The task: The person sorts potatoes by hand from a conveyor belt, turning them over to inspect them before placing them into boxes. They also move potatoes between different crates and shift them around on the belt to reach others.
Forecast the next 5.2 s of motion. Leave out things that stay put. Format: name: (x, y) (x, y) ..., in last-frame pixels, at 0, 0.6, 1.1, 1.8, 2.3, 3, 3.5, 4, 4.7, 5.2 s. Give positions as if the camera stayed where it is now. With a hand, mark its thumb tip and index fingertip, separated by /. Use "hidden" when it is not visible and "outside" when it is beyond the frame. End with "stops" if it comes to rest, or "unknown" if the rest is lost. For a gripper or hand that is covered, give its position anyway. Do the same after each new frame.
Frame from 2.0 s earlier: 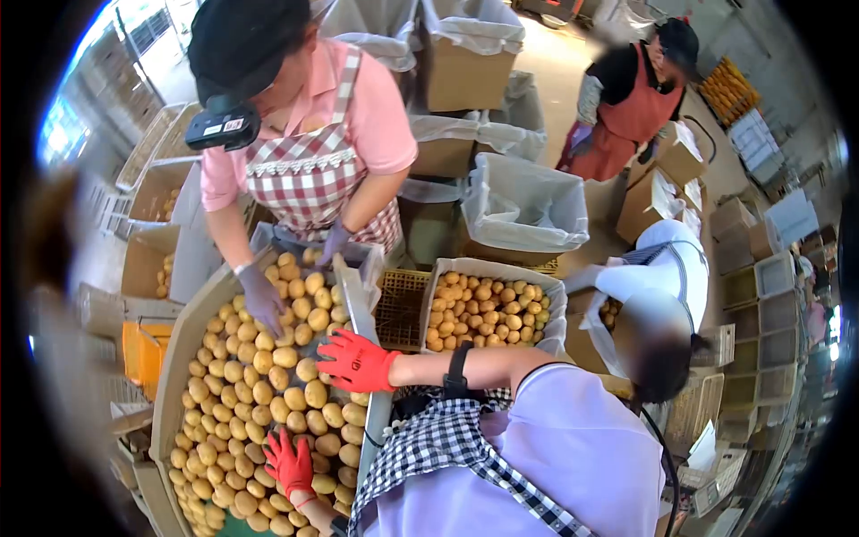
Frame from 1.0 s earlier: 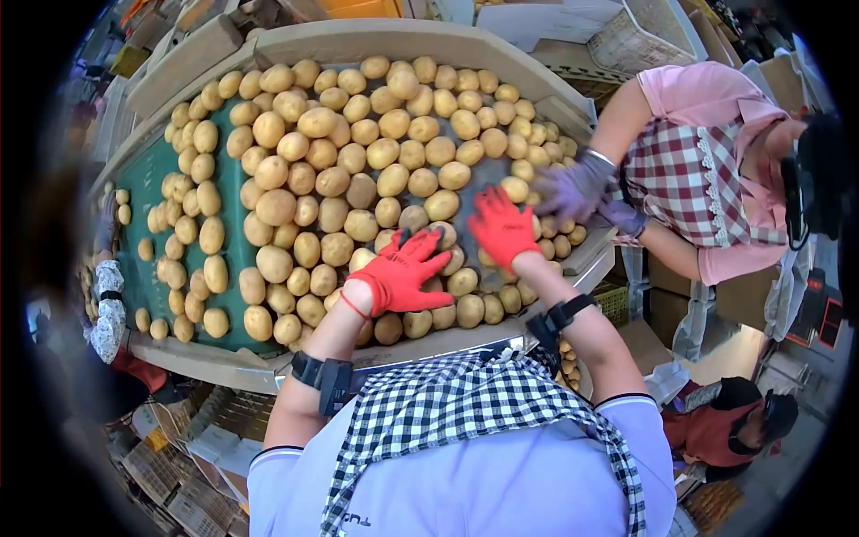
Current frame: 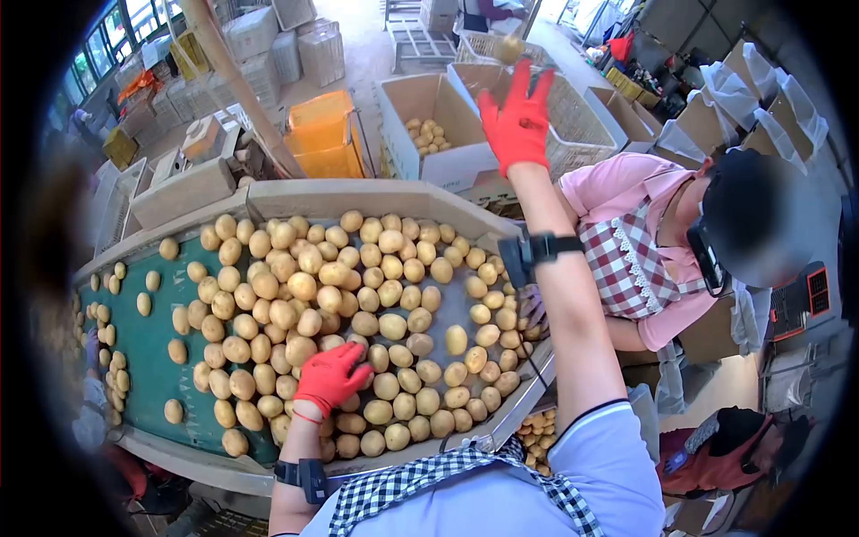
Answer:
pale oval potato: hidden hidden hidden hidden hidden hidden (373, 330) (383, 327) (422, 281) hidden
oval yellow potato: hidden hidden hidden hidden hidden hidden hidden hidden (364, 362) (255, 334)
left hand: (365, 361)/(359, 336) (367, 372)/(365, 353) (374, 381)/(371, 367) (374, 376)/(368, 369) (327, 353)/(327, 369) (386, 390)/(380, 395) (390, 383)/(379, 388) (371, 353)/(367, 368) (366, 356)/(360, 368) (279, 338)/(270, 319)
right hand: (480, 90)/(512, 59) (417, 337)/(428, 304) (385, 339)/(399, 299) (440, 392)/(449, 357) (401, 373)/(404, 332) (406, 355)/(401, 330) (364, 339)/(373, 290) (371, 330)/(382, 312) (406, 278)/(413, 265) (348, 352)/(346, 350)

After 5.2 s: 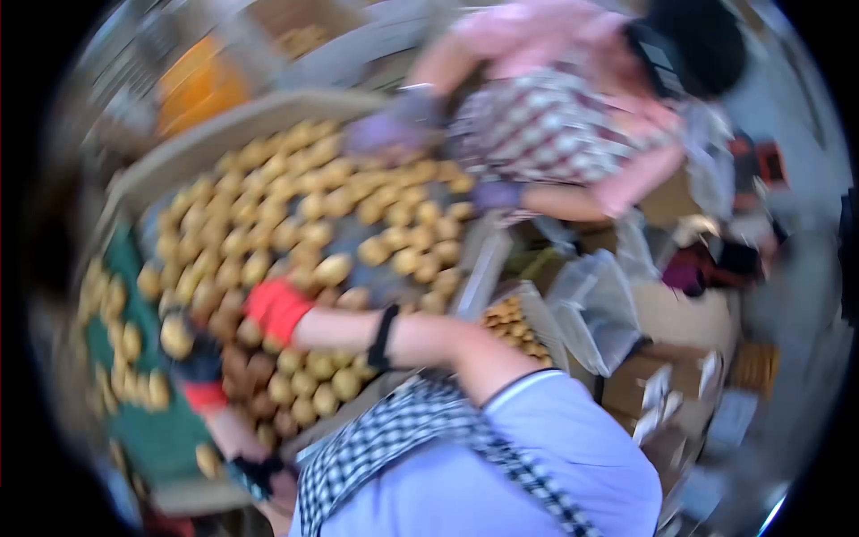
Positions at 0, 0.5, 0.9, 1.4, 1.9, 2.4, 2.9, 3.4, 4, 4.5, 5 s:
oval yellow potato: (176, 336) (213, 340) (254, 350) (277, 335) (280, 342) (180, 97) hidden hidden hidden hidden hidden
left hand: (199, 326)/(183, 311) (239, 321)/(220, 284) (276, 353)/(263, 303) (304, 346)/(281, 295) (267, 335)/(275, 306) (242, 335)/(247, 311) (235, 345)/(234, 321) (241, 360)/(243, 354) (188, 356)/(188, 358) (213, 337)/(193, 314) (279, 292)/(250, 263)
right hand: (272, 307)/(270, 306) (291, 325)/(277, 285) (277, 349)/(262, 291) (286, 358)/(272, 284) (281, 366)/(258, 299) (180, 152)/(156, 75) (312, 333)/(297, 285) (367, 366)/(347, 306) (301, 374)/(275, 321) (276, 300)/(263, 268) (311, 319)/(293, 285)

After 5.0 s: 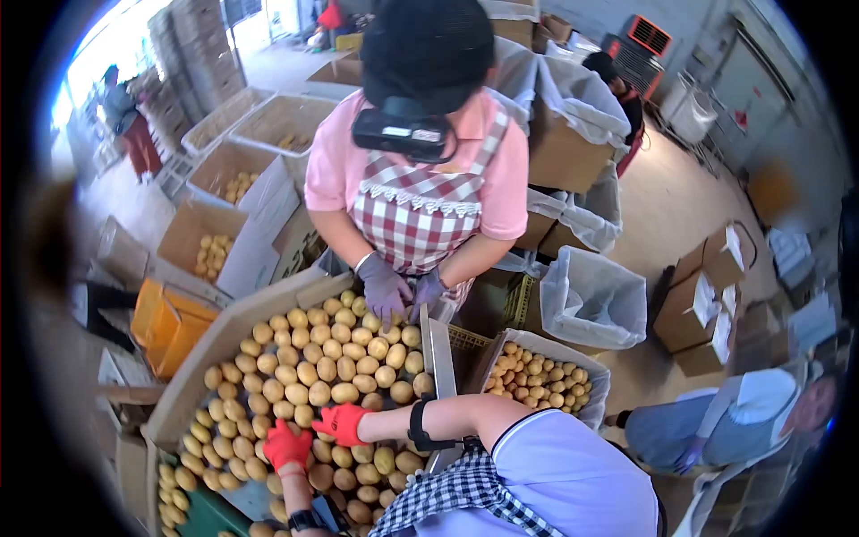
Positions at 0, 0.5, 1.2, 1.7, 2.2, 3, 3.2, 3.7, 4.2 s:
round tan potato: hidden (292, 471) (216, 447) hidden hidden hidden hidden hidden hidden
oval yellow potato: hidden (301, 444) (188, 407) hidden hidden hidden hidden hidden hidden
left hand: (310, 430)/(283, 421) (272, 460)/(278, 429) (264, 512)/(267, 478) (259, 522)/(255, 497) (248, 528)/(239, 520) (311, 508)/(285, 489) (324, 499)/(299, 477) outside outside/(216, 522)
right hand: (337, 436)/(315, 420) (311, 461)/(284, 418) (216, 428)/(174, 416) (335, 492)/(301, 472) (340, 487)/(304, 457) (364, 435)/(336, 418) (371, 442)/(347, 424) (302, 487)/(285, 485) (310, 497)/(298, 477)

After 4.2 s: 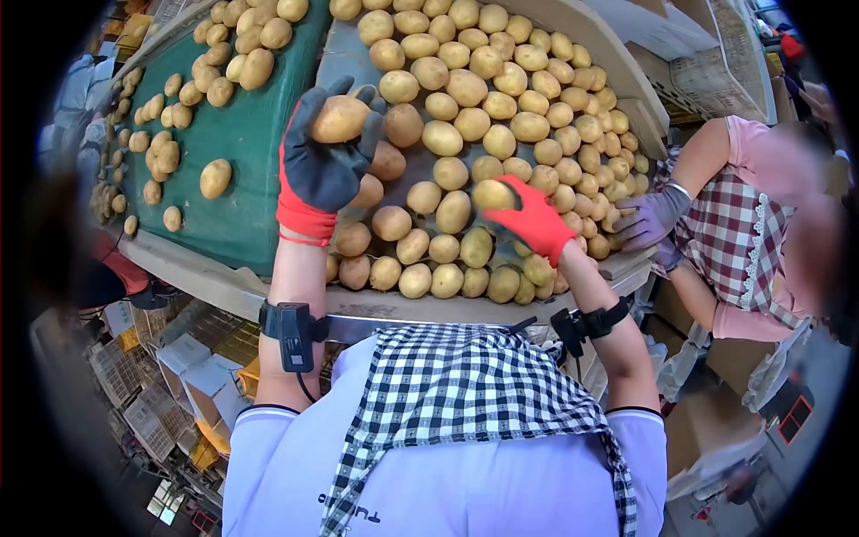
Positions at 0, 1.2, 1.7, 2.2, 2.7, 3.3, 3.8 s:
oblong golden potato: (338, 119) (309, 153) (377, 201) (437, 212) (553, 67) hidden hidden
pale yellow potato: (493, 197) (337, 95) (422, 155) (508, 154) (594, 59) hidden hidden
round golden potato: hidden (284, 117) (363, 155) (437, 153) (557, 31) hidden hidden
large tan potato: hidden hidden (546, 132) (622, 245) (591, 283) (597, 256) hidden
yellow potato: hidden hidden (504, 182) (505, 215) (601, 88) hidden hidden
left hand: (314, 94)/(350, 80) (274, 118)/(325, 76) (320, 152)/(405, 122) (509, 238)/(472, 139) (571, 18)/(583, 17) (614, 243)/(633, 206) (381, 164)/(392, 146)
right hand: (482, 212)/(485, 178) (430, 197)/(418, 168) (460, 188)/(484, 137) (556, 265)/(564, 265) (545, 290)/(574, 275) (539, 273)/(573, 256) unknown

